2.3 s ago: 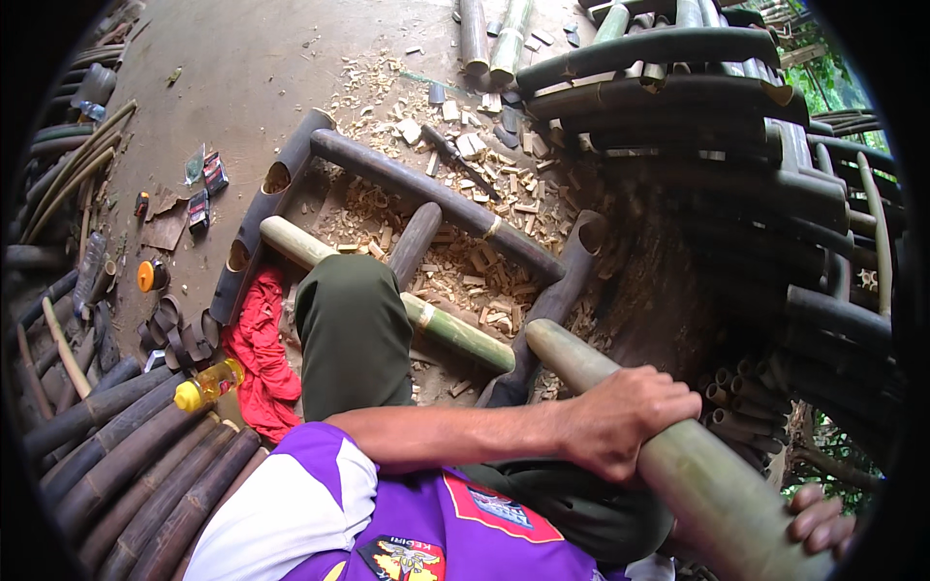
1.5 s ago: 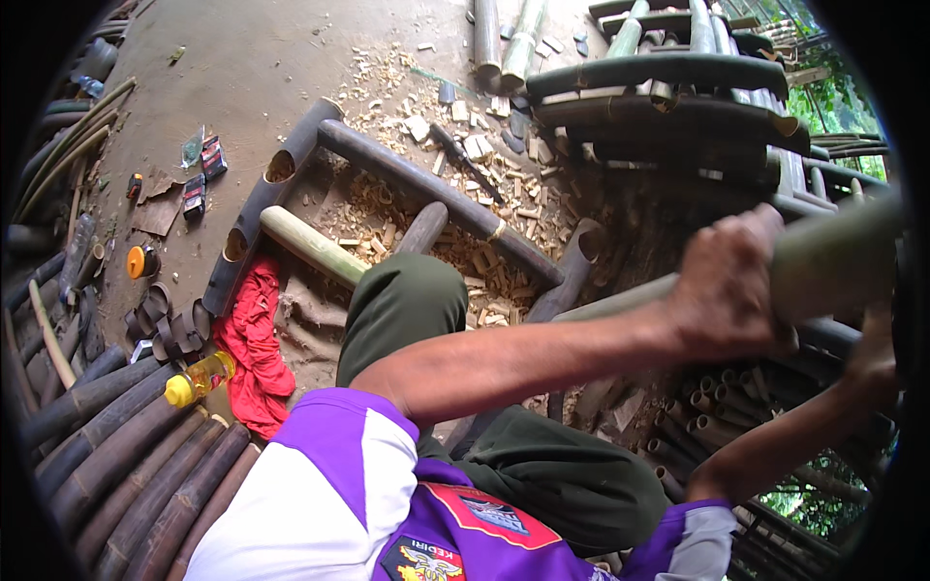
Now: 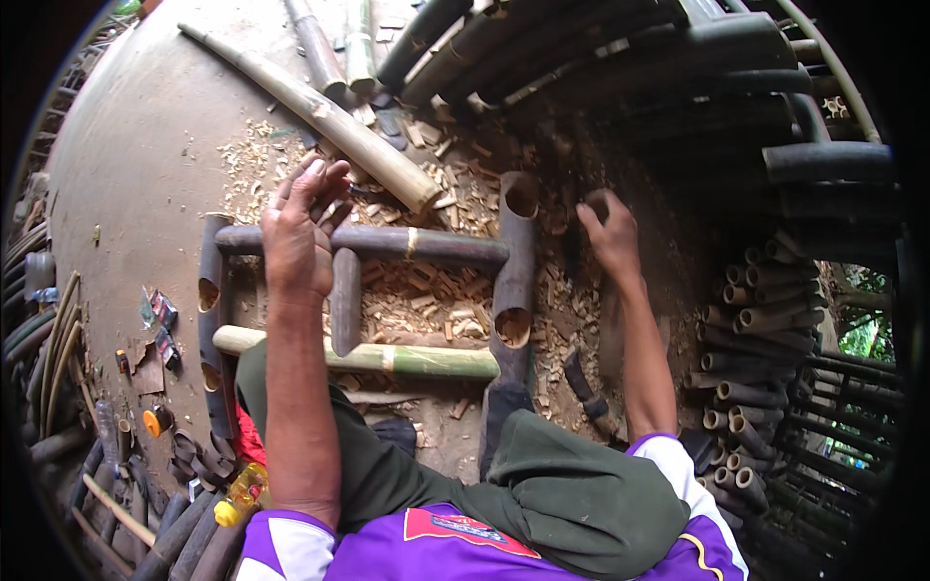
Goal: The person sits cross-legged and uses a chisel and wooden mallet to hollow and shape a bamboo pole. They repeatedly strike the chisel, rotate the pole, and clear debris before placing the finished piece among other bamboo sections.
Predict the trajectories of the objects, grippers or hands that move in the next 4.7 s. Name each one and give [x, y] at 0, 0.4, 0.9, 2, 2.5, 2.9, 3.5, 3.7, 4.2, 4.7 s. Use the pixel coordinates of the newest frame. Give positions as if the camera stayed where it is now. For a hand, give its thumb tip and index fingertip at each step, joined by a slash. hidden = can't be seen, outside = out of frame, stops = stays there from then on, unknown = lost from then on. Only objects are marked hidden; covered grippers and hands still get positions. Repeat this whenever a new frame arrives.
curved carving knife: [589, 395] [576, 384] hidden [494, 267] [520, 344] [498, 345] [506, 311] [491, 386] [496, 370] [529, 384]
left hand: [311, 172]/[321, 160] [492, 340]/[492, 318] [567, 386]/[606, 348] [535, 305]/[513, 246] [577, 376]/[592, 305] [539, 402]/[582, 356] [530, 389]/[532, 312] [470, 439]/[460, 401] [466, 410]/[454, 388] [531, 433]/[498, 419]
right hand: [571, 212]/[583, 203] [581, 402]/[583, 382] [560, 378]/[561, 357] [532, 289]/[529, 282] [571, 380]/[561, 362] [523, 402]/[529, 374] [524, 363]/[507, 357] [527, 368]/[502, 380] [509, 359]/[486, 373] [524, 357]/[517, 382]

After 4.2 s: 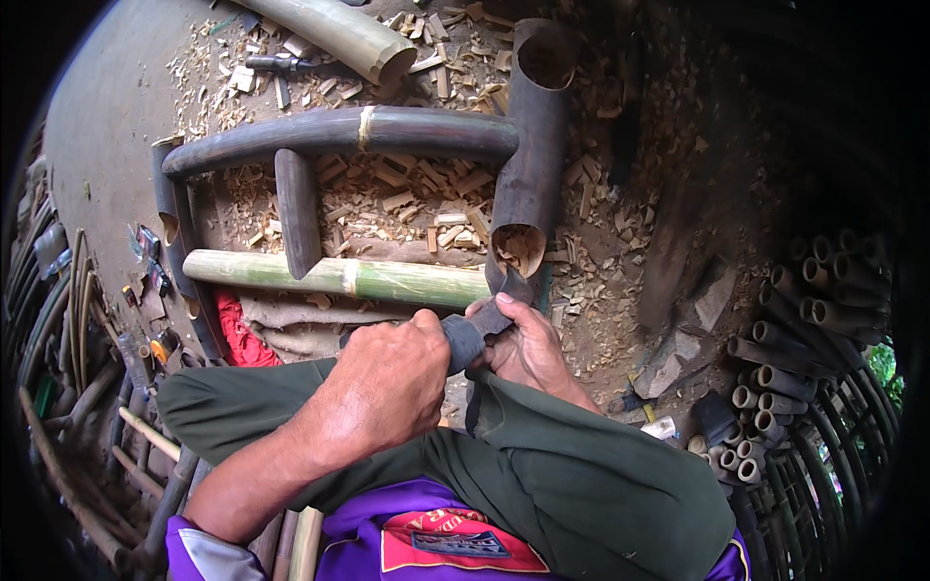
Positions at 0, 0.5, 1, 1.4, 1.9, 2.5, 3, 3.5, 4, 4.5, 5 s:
curved carving knife: [474, 330] [523, 344] [452, 317] [520, 275] [525, 333] [549, 285] [544, 287] [484, 346] [459, 343] [439, 259] [511, 349]
left hand: [427, 378]/[413, 347] [521, 399]/[485, 370] [448, 366]/[421, 338] [478, 276]/[473, 271] [494, 418]/[495, 407] [613, 314]/[647, 219] [607, 340]/[629, 253] [460, 414]/[456, 323] [428, 376]/[421, 316] [368, 283]/[388, 255] [501, 400]/[483, 360]
right hand: [509, 295]/[475, 310] [535, 288]/[519, 321] [472, 284]/[465, 297] [527, 241]/[488, 237] [511, 328]/[499, 316] [605, 304]/[595, 274] [586, 329]/[585, 300] [512, 333]/[489, 328] [492, 312]/[463, 322] [482, 256]/[448, 253] [525, 308]/[511, 332]

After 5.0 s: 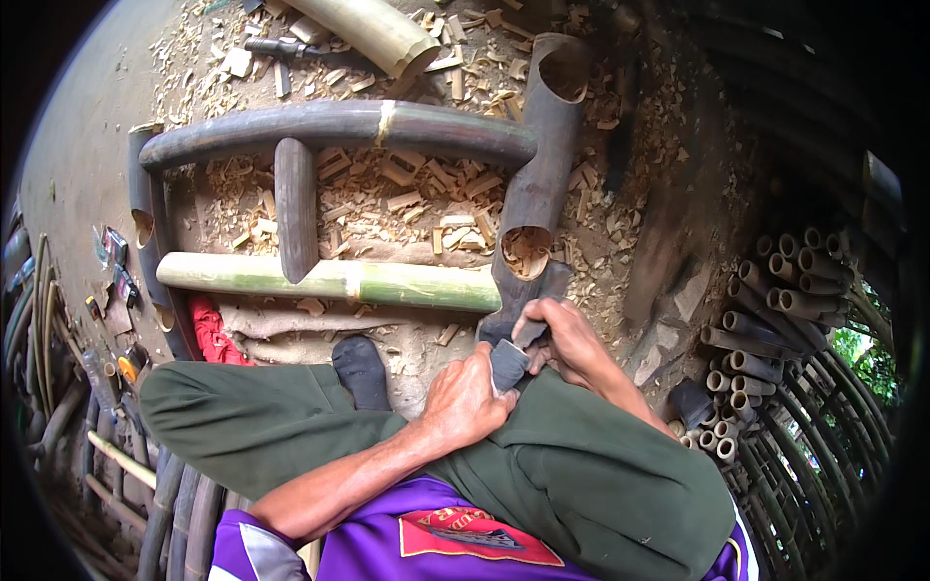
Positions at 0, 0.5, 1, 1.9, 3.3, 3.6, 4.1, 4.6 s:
curved carving knife: [514, 349] [456, 264] [530, 337] [598, 245] [488, 344] [465, 266] [452, 288] [510, 294]
left hand: [508, 399]/[485, 362] [396, 275]/[399, 261] [497, 422]/[485, 395] [588, 265]/[630, 187] [446, 385]/[439, 342] [406, 267]/[399, 248] [428, 331]/[413, 302] [475, 342]/[451, 325]
right hand: [529, 308]/[515, 333] [505, 246]/[471, 244] [519, 317]/[503, 317] [579, 231]/[580, 211] [531, 321]/[503, 326] [503, 260]/[468, 256] [484, 258]/[466, 272] [524, 268]/[475, 270]

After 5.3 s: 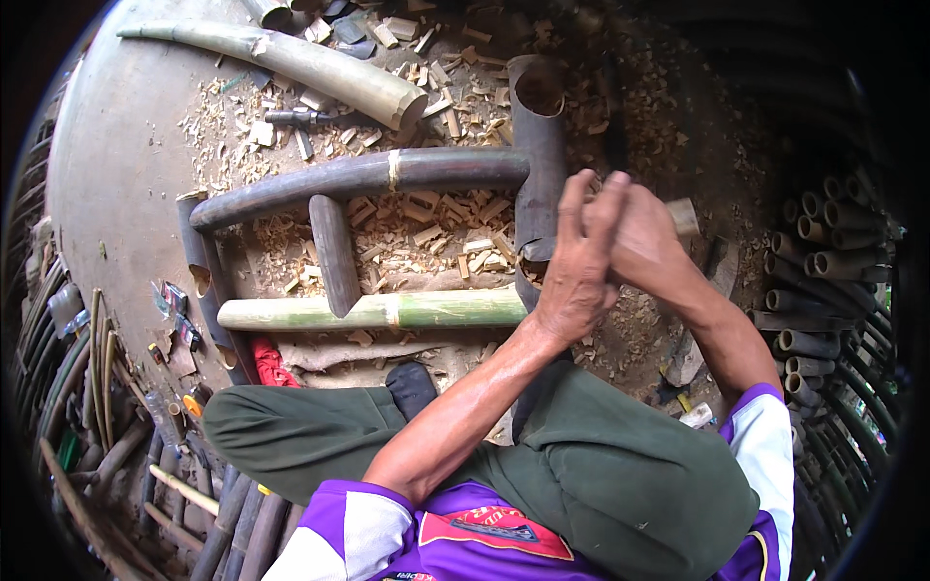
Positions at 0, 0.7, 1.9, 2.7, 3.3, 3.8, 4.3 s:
curved carving knife: [618, 244] [561, 304] [539, 340] [554, 337] [487, 292] [561, 273] hidden
left hand: [604, 270]/[617, 179] [579, 359]/[631, 292] [510, 391]/[493, 361] [563, 394]/[531, 382] [454, 333]/[432, 320] [536, 335]/[521, 329] [633, 303]/[669, 264]
right hand: [589, 233]/[595, 223] [579, 347]/[569, 306] [568, 307]/[544, 318] [555, 293]/[551, 319] [501, 268]/[485, 280] [559, 276]/[526, 277] [620, 287]/[628, 270]

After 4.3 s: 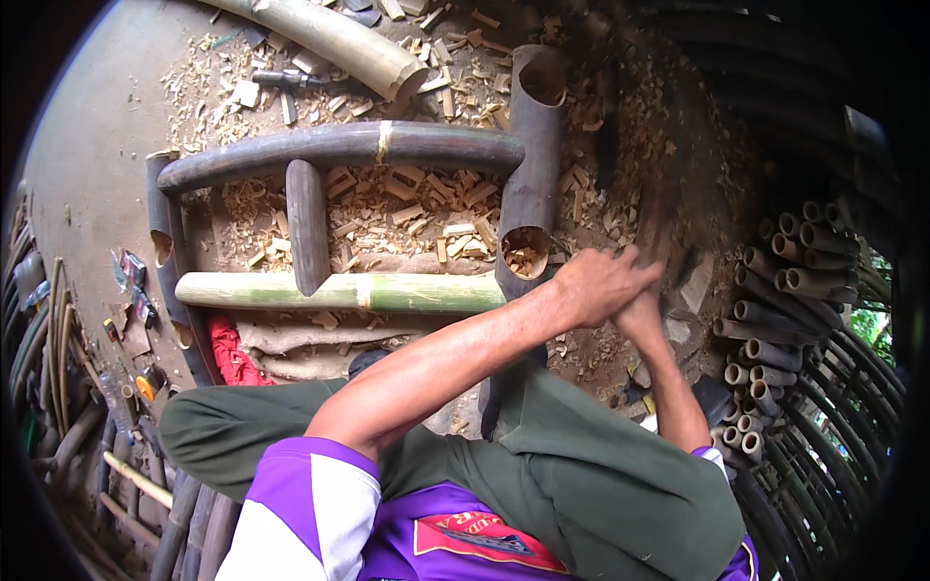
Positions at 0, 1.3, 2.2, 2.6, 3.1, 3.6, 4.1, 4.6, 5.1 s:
curved carving knife: hidden [576, 206] [572, 323] [574, 322] [598, 300] stops
chisel: [296, 80] [296, 80] [296, 80] [296, 80] [286, 99] [461, 61] [589, 299] [598, 270] [589, 291]
wooden club mallet: [657, 232] [657, 232] [657, 232] [657, 232] [657, 232] [667, 256] [692, 358] [712, 324] [768, 352]
left hand: [613, 301]/[651, 266] [576, 224]/[543, 145] [575, 339]/[615, 288] [475, 182]/[472, 123] [263, 79]/[257, 94] [489, 99]/[477, 66] [614, 315]/[614, 300] [604, 279]/[608, 266] [598, 296]/[594, 286]
right hand: [598, 286]/[605, 270] [573, 201]/[569, 194] [561, 329]/[558, 302] [563, 313]/[568, 318] [624, 289]/[661, 283] [630, 272]/[662, 256] [654, 380]/[648, 350] [647, 380]/[692, 325] [646, 400]/[704, 344]

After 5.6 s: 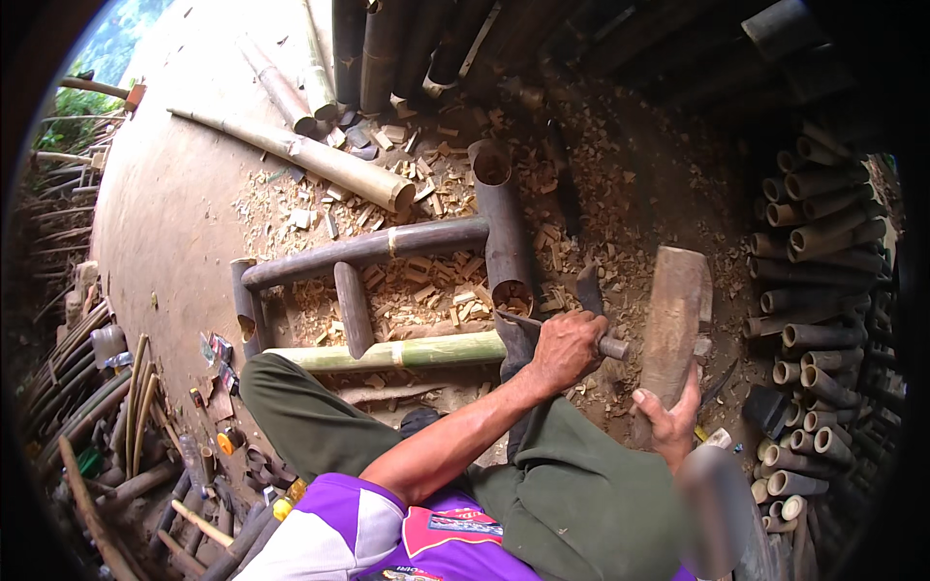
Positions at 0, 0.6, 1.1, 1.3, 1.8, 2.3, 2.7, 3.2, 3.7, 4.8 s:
chisel: [578, 338] [561, 309] [580, 240] [572, 256] [567, 264] [581, 261] [533, 260] [460, 256] [444, 302] hidden
wooden club mallet: [671, 327] [608, 292] [660, 314] [703, 309] [656, 242] [624, 261] [532, 249] [468, 258] [448, 273] [384, 291]
left hand: [599, 345]/[595, 334] [580, 314]/[573, 304] [607, 259]/[579, 265] [608, 274]/[578, 273] [592, 283]/[576, 283] [607, 288]/[578, 287] [576, 281]/[568, 277] [491, 241]/[497, 244] [469, 272]/[490, 279] [503, 287]/[508, 286]
right hand: [642, 394]/[668, 350] [617, 384]/[652, 311] [628, 383]/[667, 334] [667, 368]/[700, 331] [645, 336]/[686, 271] [636, 329]/[664, 280] [600, 329]/[621, 252] [563, 340]/[583, 252] [554, 352]/[573, 263] [538, 342]/[502, 250]

